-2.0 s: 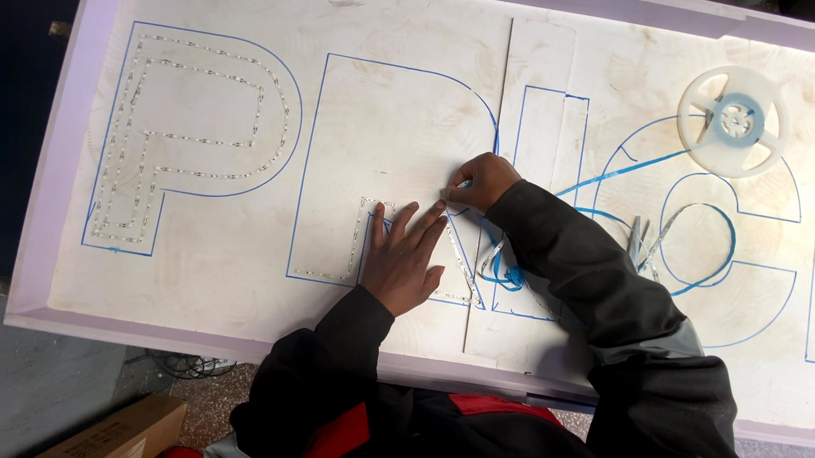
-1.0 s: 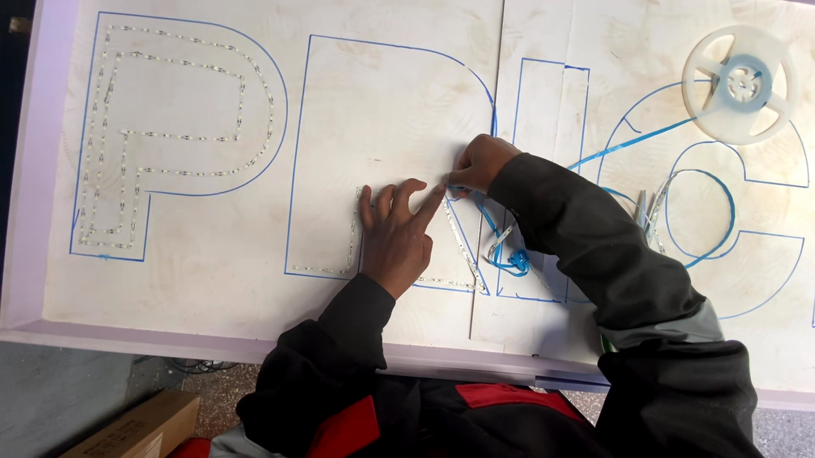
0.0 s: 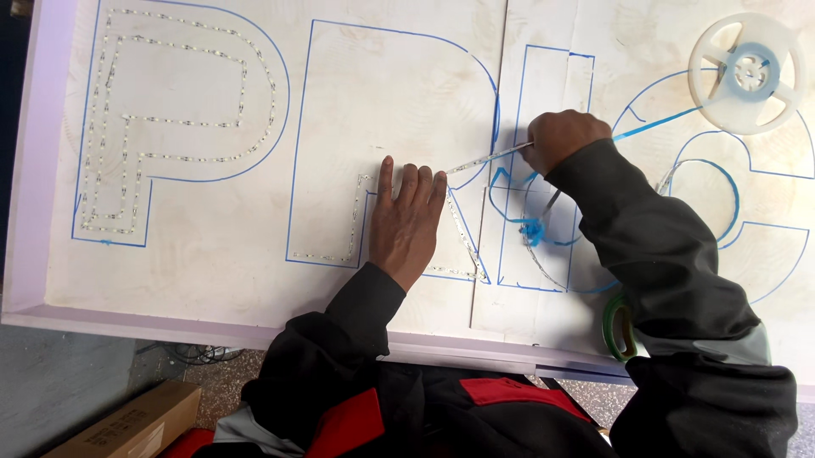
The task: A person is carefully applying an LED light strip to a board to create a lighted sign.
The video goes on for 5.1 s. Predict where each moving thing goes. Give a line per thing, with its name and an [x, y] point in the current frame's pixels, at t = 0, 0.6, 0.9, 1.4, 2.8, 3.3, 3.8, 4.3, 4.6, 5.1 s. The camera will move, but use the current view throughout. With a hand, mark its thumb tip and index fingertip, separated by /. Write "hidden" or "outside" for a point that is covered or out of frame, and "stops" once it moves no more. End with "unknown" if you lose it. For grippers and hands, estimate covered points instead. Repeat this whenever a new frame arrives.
LED light strip with blue backing: [486, 159] [467, 167] [458, 168] [460, 168] [479, 162] [487, 138] [492, 122] [500, 112] [497, 106] [497, 92]
peeled blue backing ribbon: [531, 230] [556, 121] [556, 123] [557, 124] [553, 222] [564, 213] [549, 188] [504, 99] [496, 95] [496, 77]
left hand: [426, 216]/[442, 180] [428, 217]/[442, 178] [420, 220]/[437, 177] [419, 218]/[440, 175] [429, 204]/[464, 164] [437, 197]/[472, 169] [432, 176]/[471, 164] [428, 165]/[483, 152] [432, 162]/[485, 144] [433, 157]/[493, 139]
right hand: [530, 150]/[538, 148] [477, 162]/[468, 141] [474, 166]/[472, 161] [468, 158]/[473, 174] [482, 151]/[495, 155] [498, 128]/[508, 126] [486, 124]/[501, 107] [496, 106]/[497, 98] [491, 102]/[489, 93] [491, 84]/[492, 75]

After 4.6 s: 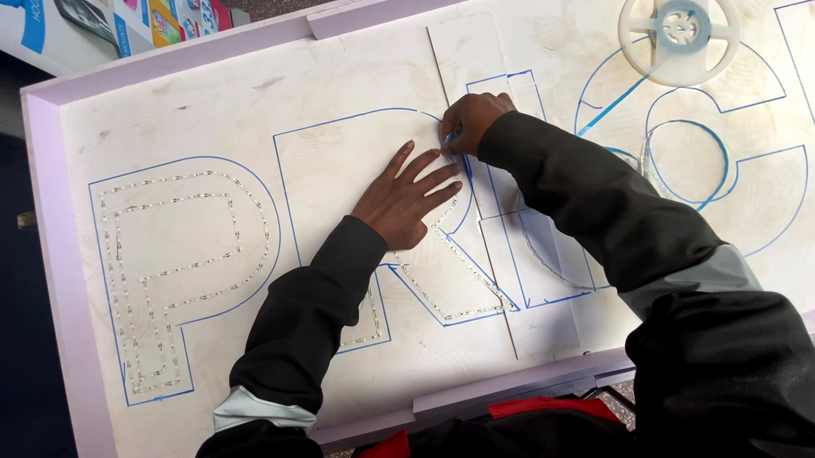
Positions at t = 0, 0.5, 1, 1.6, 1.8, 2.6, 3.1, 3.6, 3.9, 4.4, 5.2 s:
LED light strip with blue backing: [453, 150] [448, 138] [446, 107] [440, 101] [436, 99] [431, 88] [408, 119] [434, 129] [427, 133] [413, 127] [407, 122]
peeled blue backing ribbon: [450, 139] [444, 122] [456, 126] [435, 103] [432, 99] [424, 58] [334, 126] [438, 102] [438, 102] [438, 102] [421, 104]
left hand: [415, 220]/[456, 187] [414, 216]/[462, 180] [420, 209]/[460, 169] [429, 204]/[455, 150] [423, 196]/[450, 139] [426, 144]/[450, 130] [403, 125]/[415, 124] [408, 119]/[409, 123] [407, 122]/[406, 128] [406, 127]/[406, 133] [362, 99]/[365, 111]
right hand: [447, 148]/[443, 140] [441, 132]/[439, 124] [427, 63]/[441, 61] [409, 56]/[419, 52] [410, 55]/[420, 49] [405, 14]/[418, 6] [365, 64]/[364, 63] [452, 161]/[458, 133] [512, 175]/[517, 162] [262, 47]/outside [446, 137]/[442, 130]

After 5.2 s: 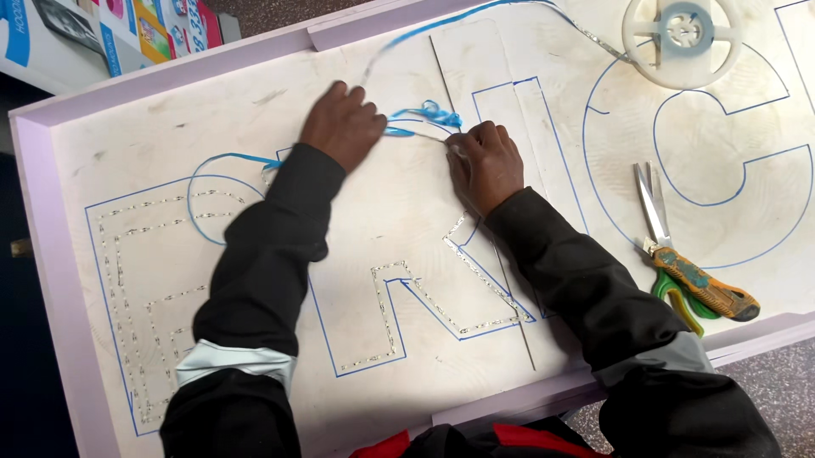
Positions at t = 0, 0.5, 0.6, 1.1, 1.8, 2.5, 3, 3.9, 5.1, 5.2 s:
LED light strip with blue backing: [414, 135] [404, 148] [414, 157] [382, 140] [397, 143] [400, 124] [406, 136] [410, 134] [413, 105] [414, 108]
peeled blue backing ribbon: [427, 116] [393, 126] [389, 144] [360, 199] [354, 351] [327, 376] [309, 392] [309, 392] hidden hidden
left hand: [366, 113]/[370, 126] [342, 157]/[350, 162] [332, 179]/[345, 184] [302, 193]/[298, 184] [333, 350]/[329, 352] [385, 151]/[373, 133] [373, 129]/[369, 133] [370, 127]/[377, 130] [388, 81]/[387, 86] [386, 87]/[385, 92]
right hand: [454, 149]/[450, 143] [456, 152]/[454, 141] [455, 152]/[454, 142] [455, 150]/[455, 142] [458, 153]/[457, 145] [454, 159]/[458, 147] [455, 157]/[457, 147] [456, 156]/[458, 148] [436, 169]/[448, 141] [437, 167]/[449, 139]

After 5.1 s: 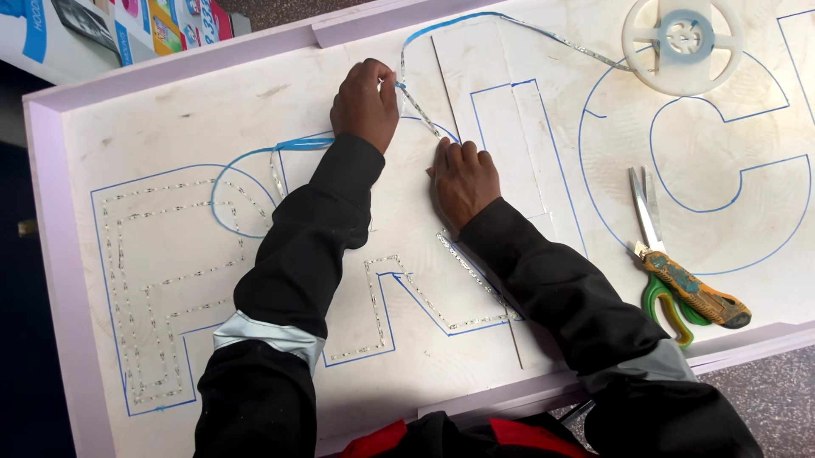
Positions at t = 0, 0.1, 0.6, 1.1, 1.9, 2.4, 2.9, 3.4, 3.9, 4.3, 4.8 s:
LED light strip with blue backing: [410, 102] [412, 105] [396, 125] [389, 126] [394, 127] [394, 128] [389, 126] [380, 128] [377, 127] [380, 121] [381, 119]
peeled blue backing ribbon: hidden hidden hidden hidden [367, 186] [378, 173] [363, 200] [370, 190] [374, 182] [391, 134] [388, 137]
left hand: [387, 77]/[385, 82] [384, 83]/[383, 89] [368, 113]/[369, 120] [365, 116]/[367, 121] [382, 115]/[382, 119] [375, 118]/[374, 118] [370, 119]/[365, 121] [389, 136]/[376, 130] [364, 126]/[361, 130] [390, 139]/[383, 132] [382, 140]/[370, 139]
right hand: [432, 166]/[444, 138] [433, 163]/[445, 136] [418, 165]/[441, 134] [417, 158]/[433, 131] [411, 157]/[432, 130] [414, 157]/[432, 130] [403, 158]/[425, 127] [388, 160]/[411, 126] [389, 159]/[405, 125] stops

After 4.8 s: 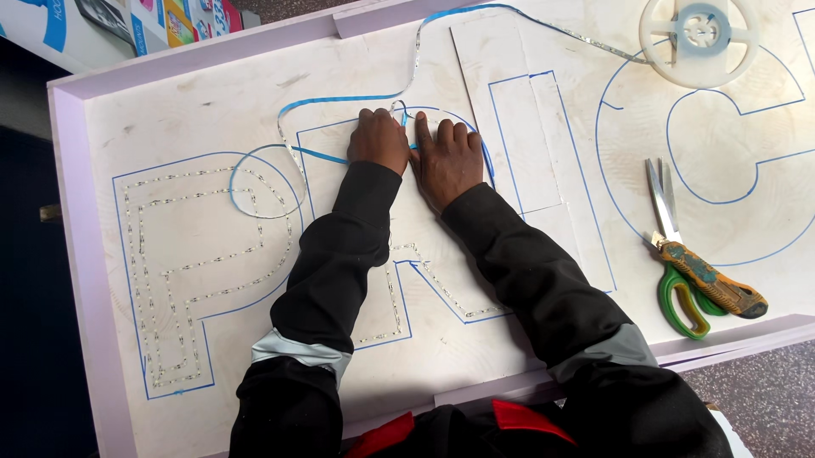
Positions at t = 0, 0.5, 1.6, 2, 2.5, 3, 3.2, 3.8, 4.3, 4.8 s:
LED light strip with blue backing: [400, 109] [374, 117] [372, 137] [362, 139] [357, 122] [351, 135] [334, 139] [316, 141] [300, 144] [273, 151]
peeled blue backing ribbon: [406, 127] [386, 186] [356, 215] [345, 216] [340, 225] [335, 228] [325, 236] [319, 244] [309, 243] [294, 243]
left hand: [400, 130]/[388, 129] [364, 131]/[353, 130] [357, 139]/[357, 146] [335, 137]/[333, 149] [331, 119]/[318, 125] [322, 141]/[314, 151] [302, 145]/[296, 157] [271, 149]/[267, 159] [266, 148]/[251, 156] [243, 152]/[233, 163]
right hand: [410, 148]/[419, 115] [406, 146]/[418, 114] [405, 147]/[418, 116] [404, 147]/[416, 116] [402, 146]/[409, 116] [384, 145]/[401, 115] [375, 145]/[395, 114] [380, 142]/[381, 119] [361, 144]/[351, 127] [329, 154]/[325, 133]

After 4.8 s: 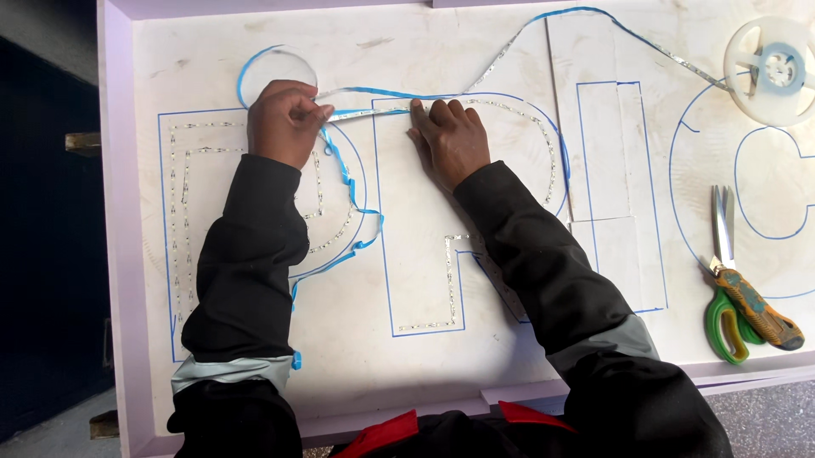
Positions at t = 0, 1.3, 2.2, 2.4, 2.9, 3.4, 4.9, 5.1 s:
LED light strip with blue backing: [359, 114] [314, 142] [377, 111] [380, 113] [379, 116] [385, 115] [386, 141] [385, 143]
peeled blue backing ribbon: [364, 216] [313, 229] [339, 240] [347, 241] [357, 247] [360, 247] [311, 194] [312, 197]
left hand: [329, 109]/[317, 120] [227, 131]/[208, 136] [368, 116]/[369, 110] [372, 113]/[372, 108] [377, 131]/[376, 114] [382, 126]/[381, 120] [388, 172]/[384, 154] [382, 178]/[382, 157]
right hand: [414, 128]/[416, 105] [396, 132]/[394, 109] [397, 137]/[388, 114] [399, 135]/[388, 114] [401, 132]/[391, 114] [402, 132]/[392, 112] [406, 132]/[388, 108] [411, 130]/[385, 115]

